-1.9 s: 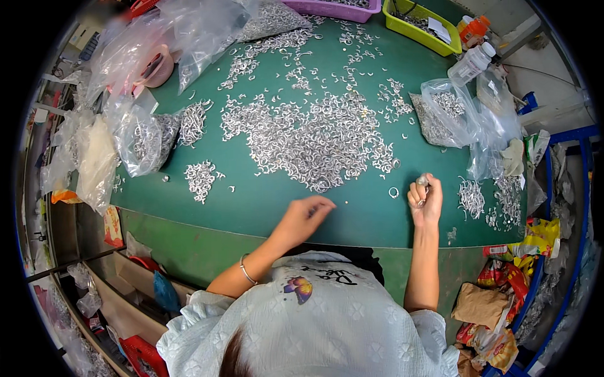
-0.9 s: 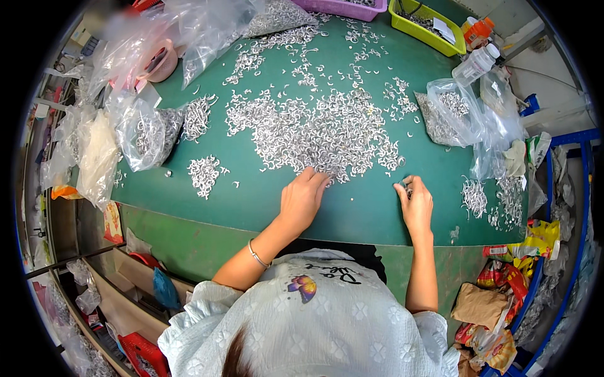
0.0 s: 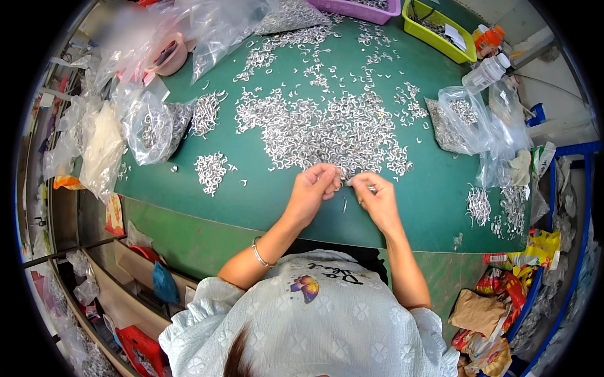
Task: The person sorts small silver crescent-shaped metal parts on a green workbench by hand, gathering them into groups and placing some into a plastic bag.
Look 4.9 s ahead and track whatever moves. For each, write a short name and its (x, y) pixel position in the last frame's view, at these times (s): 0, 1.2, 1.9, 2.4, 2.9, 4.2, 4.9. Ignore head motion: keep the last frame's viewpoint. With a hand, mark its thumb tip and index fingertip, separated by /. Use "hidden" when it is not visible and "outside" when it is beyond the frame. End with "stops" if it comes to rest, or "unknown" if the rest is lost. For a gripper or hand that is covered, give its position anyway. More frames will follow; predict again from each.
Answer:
handful of silver metal rings: (371, 189) (384, 183) (330, 202) (304, 204) (265, 192) hidden hidden
left hand: (330, 169)/(337, 174) (336, 191)/(335, 184) (320, 177)/(334, 182) (304, 187)/(317, 178) (255, 170)/(269, 166) (315, 172)/(324, 150) (342, 186)/(342, 151)
right hand: (358, 179)/(354, 178) (380, 170)/(374, 161) (313, 189)/(315, 190) (326, 170)/(328, 159) (355, 183)/(351, 179) (352, 126)/(355, 111) (365, 123)/(365, 111)

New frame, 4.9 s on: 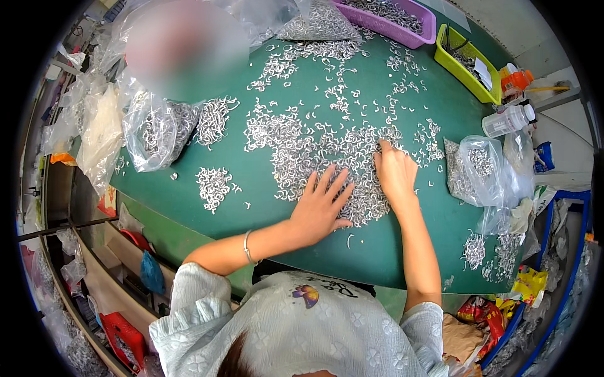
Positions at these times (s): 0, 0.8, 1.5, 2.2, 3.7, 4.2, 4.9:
small bunch of silver metal rings: hidden hidden hidden hidden hidden (338, 216) (328, 250)
left hand: (347, 219)/(353, 185) (364, 187)/(374, 182) (356, 174)/(365, 173) (344, 180)/(349, 169) (339, 180)/(345, 178) (342, 207)/(356, 201) (344, 235)/(353, 232)
right hand: (380, 156)/(382, 142) (390, 167)/(390, 157) (414, 153)/(410, 147) (406, 144)/(409, 144) (396, 168)/(392, 167) (401, 179)/(393, 169) (358, 238)/(361, 212)

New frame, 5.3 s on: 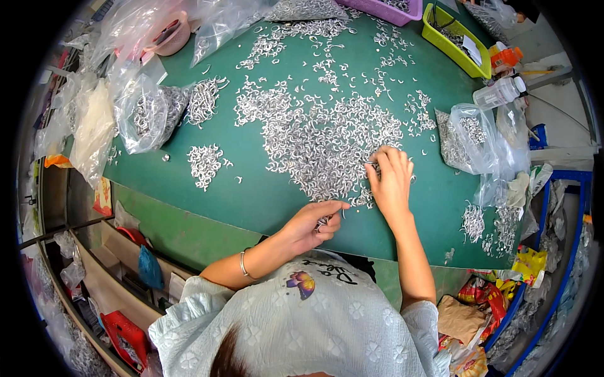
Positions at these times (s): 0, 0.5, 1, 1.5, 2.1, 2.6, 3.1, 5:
large pile of silver crescent parts: (328, 147) (328, 149) (328, 149) (334, 144) (328, 151) (332, 152) (347, 152) (345, 154)
small bunch of silver metal rings: (322, 222) (320, 228) (324, 222) (327, 228) (323, 233) (306, 230) hidden hidden
left hand: (337, 205)/(347, 208) (340, 205)/(351, 211) (339, 202)/(352, 203) (339, 212)/(354, 216) (337, 214)/(347, 224) (322, 210)/(332, 212) (313, 207)/(324, 209) (276, 141)/(269, 114)
right hand: (371, 168)/(376, 158) (372, 159)/(374, 148) (378, 157)/(379, 142) (317, 178)/(312, 153) (317, 151)/(318, 125) (313, 151)/(307, 131) (310, 167)/(303, 153) (381, 163)/(391, 139)

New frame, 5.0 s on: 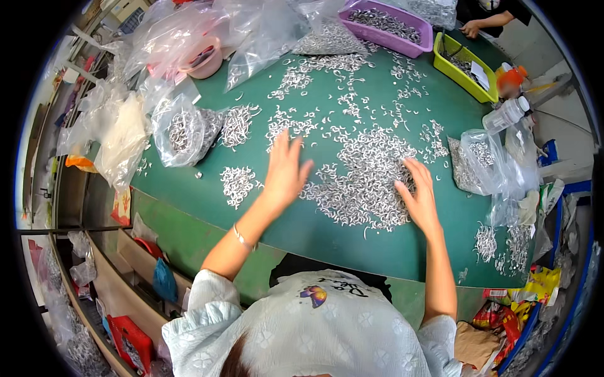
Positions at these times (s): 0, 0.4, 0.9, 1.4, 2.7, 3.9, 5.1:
large pile of silver crescent parts: (366, 181) (354, 184) (359, 191) (359, 191) (368, 183) (364, 168) (364, 168)
small heap of silver crescent parts: (335, 63) (335, 63) (340, 64) (343, 61) (366, 171) hidden hidden
left hand: (304, 167)/(298, 142) (308, 149)/(297, 131) (329, 76)/(311, 62) (332, 52)/(320, 57) (352, 189)/(366, 169) (339, 150)/(343, 142) (347, 182)/(360, 182)
right hand: (399, 188)/(407, 167) (374, 165)/(379, 142) (347, 76)/(366, 59) (335, 68)/(354, 58) (376, 199)/(372, 174) (373, 141)/(377, 136) (363, 176)/(363, 173)

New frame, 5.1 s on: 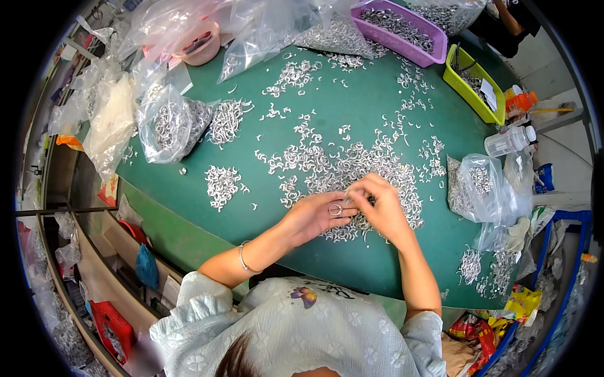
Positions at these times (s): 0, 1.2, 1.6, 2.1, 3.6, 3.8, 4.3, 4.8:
bunch of silver metal rings: (336, 209) (342, 196) (307, 162) (316, 164) (353, 227) (355, 227) (349, 230) (350, 229)
left hand: (338, 194)/(351, 195) (342, 179)/(351, 181) (323, 163)/(321, 158) (323, 155)/(328, 158) (365, 205)/(369, 216) (368, 203)/(378, 209) (363, 206)/(357, 223) (360, 206)/(374, 216)
right hand: (356, 190)/(356, 186) (350, 197)/(347, 191) (382, 157)/(386, 155) (398, 165)/(399, 159) (402, 185)/(407, 185) (393, 198)/(394, 199) (384, 160)/(387, 158) (376, 199)/(374, 184)

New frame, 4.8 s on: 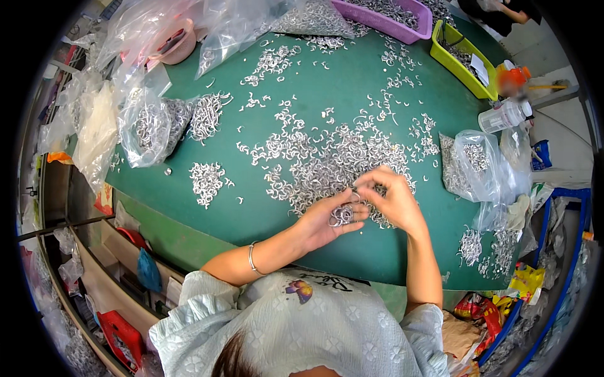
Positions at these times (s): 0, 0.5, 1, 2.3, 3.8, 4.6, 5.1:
large pile of silver crescent parts: (340, 170) (330, 178) (334, 180) (352, 175) (348, 185) (358, 182) (361, 179)
bunch of silver metal rings: (341, 216) (331, 242) (310, 187) (286, 196) (309, 184) (316, 197) (327, 227)
left hand: (350, 192)/(365, 201) (343, 231)/(354, 232) (317, 188)/(315, 177) (289, 172)/(301, 170) (317, 162)/(314, 178) (332, 179)/(341, 184) (344, 214)/(353, 213)
right hand: (366, 183)/(363, 167) (356, 195)/(356, 173) (334, 172)/(334, 166) (325, 208)/(320, 183) (376, 176)/(380, 155) (369, 227)/(372, 213) (414, 209)/(421, 199)

